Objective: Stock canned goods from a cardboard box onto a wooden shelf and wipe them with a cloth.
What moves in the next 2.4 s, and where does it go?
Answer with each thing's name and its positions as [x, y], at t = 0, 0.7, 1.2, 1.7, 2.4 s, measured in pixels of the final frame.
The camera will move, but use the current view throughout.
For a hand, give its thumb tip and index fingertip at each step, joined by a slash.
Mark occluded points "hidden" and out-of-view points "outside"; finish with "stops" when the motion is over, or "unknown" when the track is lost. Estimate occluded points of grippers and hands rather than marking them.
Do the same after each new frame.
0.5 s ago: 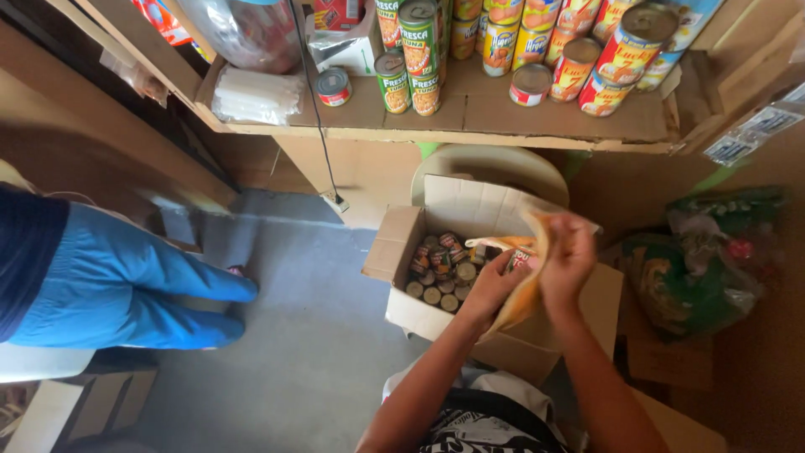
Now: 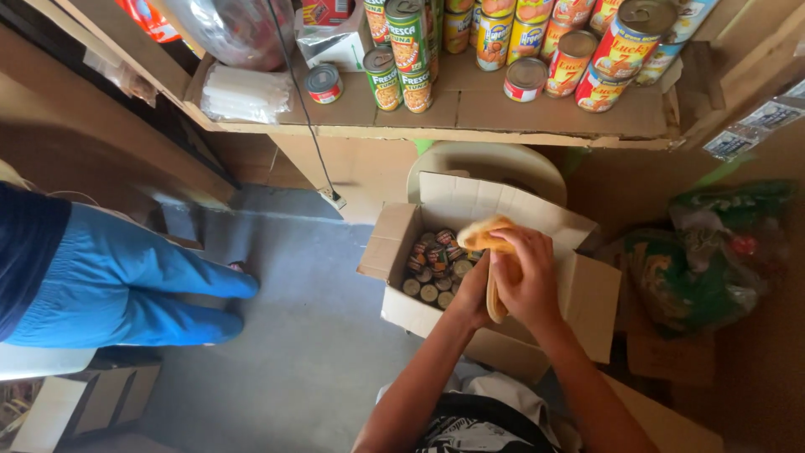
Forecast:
orange cloth: [491, 252] [499, 257] [581, 235] [483, 239] [558, 227]
right hand: [494, 252]/[496, 235] [519, 241]/[522, 233] [609, 201]/[585, 209] [496, 232]/[497, 218] [583, 209]/[569, 204]

